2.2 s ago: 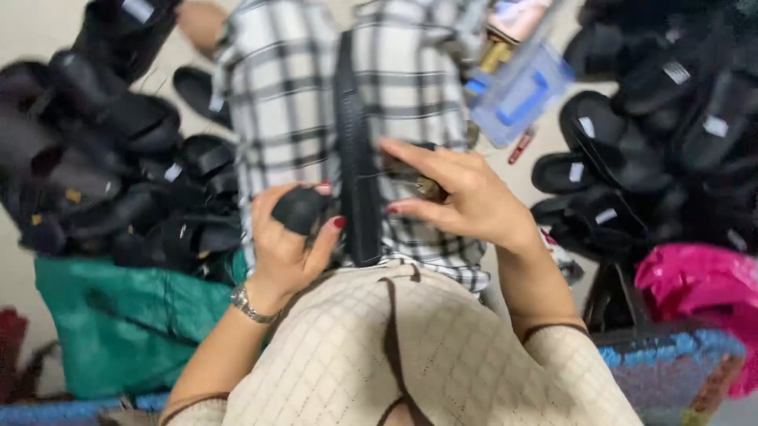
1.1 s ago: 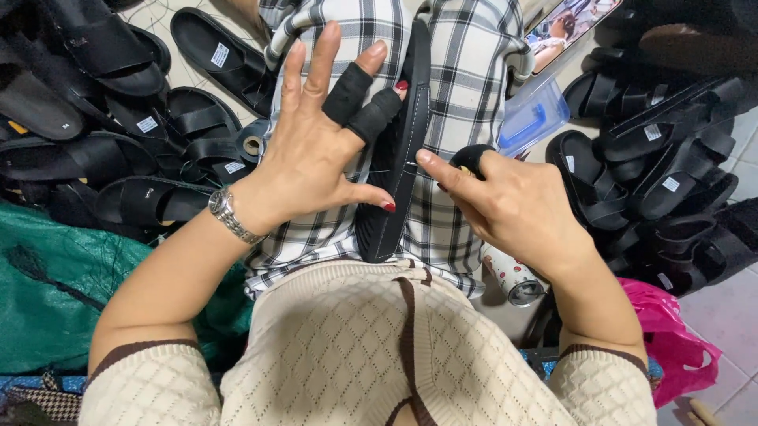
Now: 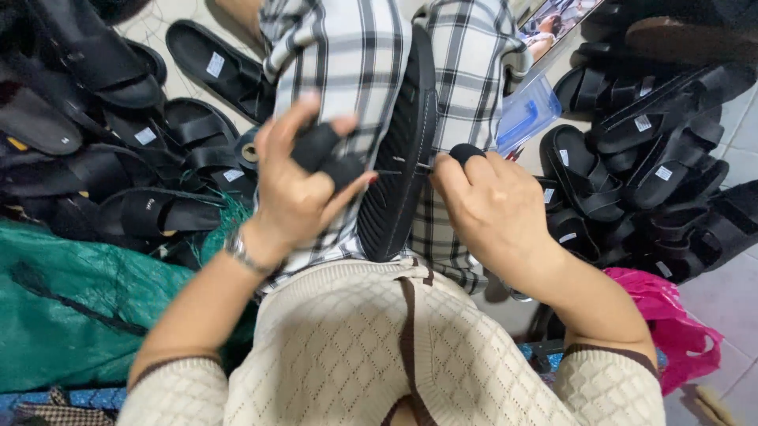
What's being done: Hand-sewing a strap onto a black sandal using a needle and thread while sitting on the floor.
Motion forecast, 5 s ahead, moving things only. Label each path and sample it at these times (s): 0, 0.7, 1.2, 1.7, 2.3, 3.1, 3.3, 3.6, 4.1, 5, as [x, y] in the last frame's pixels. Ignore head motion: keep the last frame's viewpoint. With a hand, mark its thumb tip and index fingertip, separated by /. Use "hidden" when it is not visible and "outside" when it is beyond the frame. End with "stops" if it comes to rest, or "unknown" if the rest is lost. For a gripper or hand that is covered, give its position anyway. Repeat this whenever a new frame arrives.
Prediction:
wooden-handled sewing awl: [441, 170] [438, 183] [438, 180] [497, 232] [498, 184] [447, 206] [447, 208] [436, 195] [438, 197] [702, 198]
thin sewing thread: [388, 173] [388, 177] [396, 176] [402, 186] [399, 181] [405, 178] [406, 177] [403, 172] [404, 175] [422, 167]
left hand: [376, 169]/[351, 168] [374, 195]/[377, 182] [400, 214]/[400, 200] [386, 214]/[372, 165] [406, 205]/[385, 154] [345, 165]/[338, 151] [346, 163]/[341, 150] [343, 161]/[338, 147] [340, 158]/[337, 143] [141, 110]/[96, 97]
right hand: [441, 172]/[444, 164] [437, 185]/[425, 175] [443, 183]/[422, 170] [492, 248]/[487, 204] [464, 184]/[474, 171] [454, 194]/[437, 173] [450, 192]/[435, 173] [440, 180]/[426, 173] [433, 179]/[428, 174] [687, 179]/[736, 151]

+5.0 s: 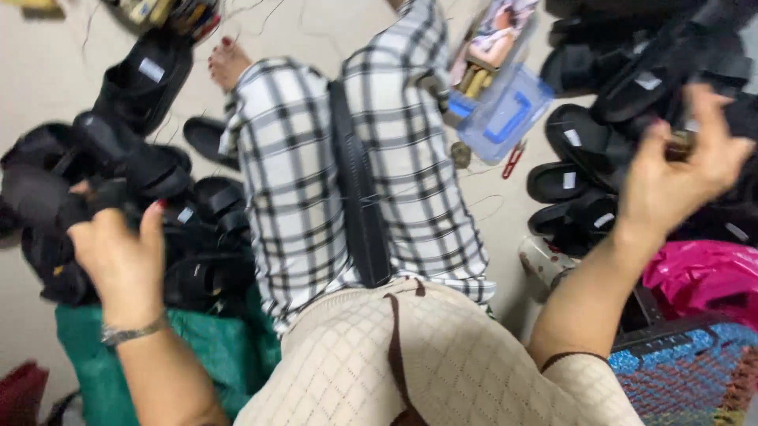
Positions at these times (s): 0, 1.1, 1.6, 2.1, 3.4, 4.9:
wooden-handled sewing awl: [679, 144] [450, 170] [457, 163] [456, 157] [412, 189] [386, 193]
thin sewing thread: [365, 198] [372, 203] [373, 197] [374, 192] [343, 205] [349, 198]
left hand: [155, 213]/[123, 213] [351, 245]/[317, 265] [347, 277]/[327, 298] [315, 295]/[321, 294] [366, 224]/[347, 140] [363, 222]/[351, 206]
right hand: [657, 129]/[692, 85] [417, 170]/[411, 181] [426, 153]/[417, 165] [427, 142]/[424, 148] [423, 204]/[377, 174] [384, 191]/[370, 185]

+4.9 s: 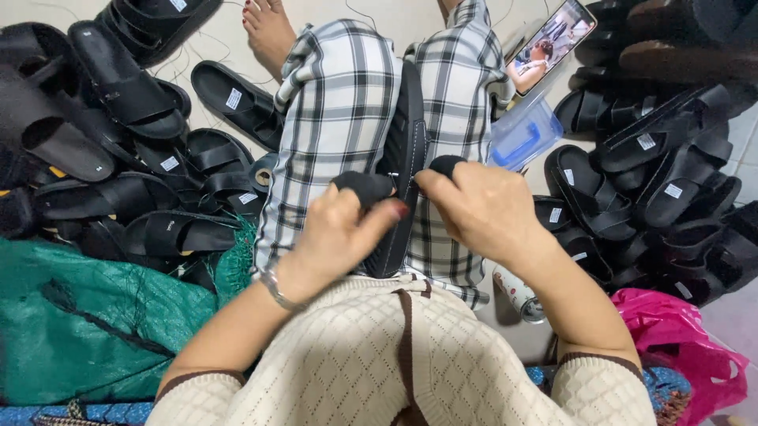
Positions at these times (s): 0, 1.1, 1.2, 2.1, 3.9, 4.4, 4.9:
black sandal with white stitching: [402, 168] [402, 168] [402, 168] [402, 168] [402, 168] [402, 168] [411, 155]
wooden-handled sewing awl: [436, 185] [473, 228] [456, 207] [484, 206] [560, 188] [474, 188] [474, 183]
thin sewing thread: [393, 181] [424, 189] [424, 182] [415, 182] [406, 182] [396, 186] [394, 185]
left hand: [402, 208]/[393, 189] [417, 220]/[398, 157] [413, 219]/[392, 153] [373, 218]/[352, 212] [292, 240]/[306, 185] [393, 222]/[404, 111] [401, 211]/[419, 114]
right hand: [433, 182]/[423, 173] [472, 233]/[452, 232] [466, 202]/[466, 191] [460, 198]/[454, 192] [533, 183]/[548, 140] [466, 200]/[439, 175] [471, 195]/[438, 171]

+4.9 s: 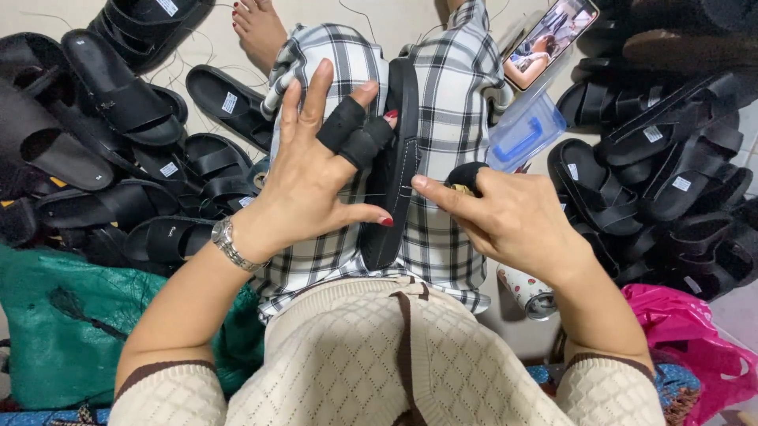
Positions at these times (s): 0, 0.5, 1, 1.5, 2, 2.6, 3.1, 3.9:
wooden-handled sewing awl: [457, 191] [445, 197] [431, 192] [435, 193] [423, 194] [506, 227] [509, 222] [700, 220]
thin sewing thread: [375, 195] [368, 197] [373, 200] [379, 202] [382, 185] [422, 198] [421, 205] [404, 185]
left hand: [386, 221]/[396, 123] [390, 215]/[390, 131] [394, 213]/[391, 124] [365, 220]/[352, 208] [392, 219]/[377, 202] [391, 231]/[356, 164] [411, 225]/[389, 169] [213, 178]/[190, 153]
right hand: [455, 202]/[419, 179] [453, 219]/[412, 179] [440, 213]/[412, 175] [441, 199]/[437, 188] [431, 196]/[416, 185] [452, 244]/[497, 192] [473, 246]/[474, 247] [666, 191]/[698, 165]

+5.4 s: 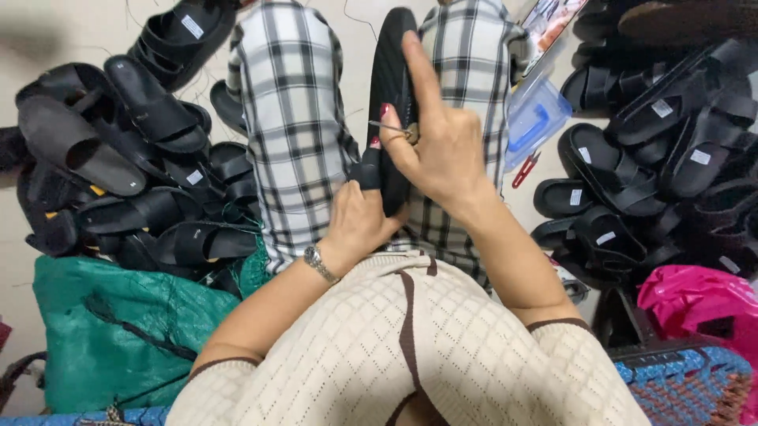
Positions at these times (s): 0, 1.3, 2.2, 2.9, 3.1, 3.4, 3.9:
black sandal with white stitching: [392, 109] [375, 133] [380, 138] stops
wooden-handled sewing awl: [406, 133] [431, 156] [426, 167] [408, 156] [412, 156] [403, 161] [476, 204]
thin sewing thread: hidden [355, 162] [357, 171] [361, 162] [360, 169] [372, 164] [364, 162]
left hand: [402, 207]/[378, 164] [372, 188]/[367, 96] [377, 191]/[374, 116] [373, 182]/[352, 130] [348, 201]/[350, 188] [377, 184]/[363, 173] [366, 196]/[329, 136]
right hand: [393, 123]/[417, 44] [429, 165]/[394, 145] [437, 185]/[394, 150] [408, 161]/[398, 138] [409, 158]/[415, 151] [409, 162]/[396, 151] [445, 224]/[446, 174]

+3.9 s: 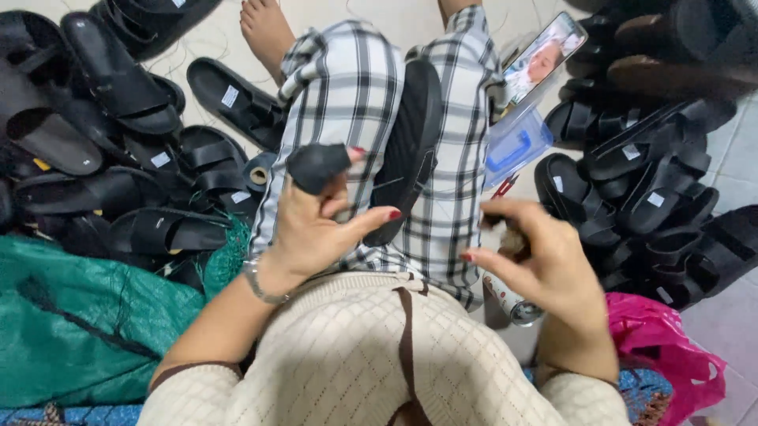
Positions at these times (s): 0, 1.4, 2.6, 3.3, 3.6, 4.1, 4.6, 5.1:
wooden-handled sewing awl: [509, 240] [504, 207] [476, 184] [471, 188] [457, 182] [448, 178] [449, 179] [519, 247]
left hand: [394, 216]/[366, 148] [378, 244]/[383, 232] [391, 205]/[404, 97] [402, 199]/[419, 113] [405, 196]/[418, 113] [399, 192]/[384, 140] [408, 202]/[398, 178] [403, 202]/[384, 140]
right hand: [474, 254]/[482, 206] [470, 202]/[466, 200] [475, 196]/[447, 169] [475, 207]/[440, 165] [468, 205]/[431, 168] [446, 183]/[445, 156] [454, 181]/[444, 173] [520, 264]/[506, 210]

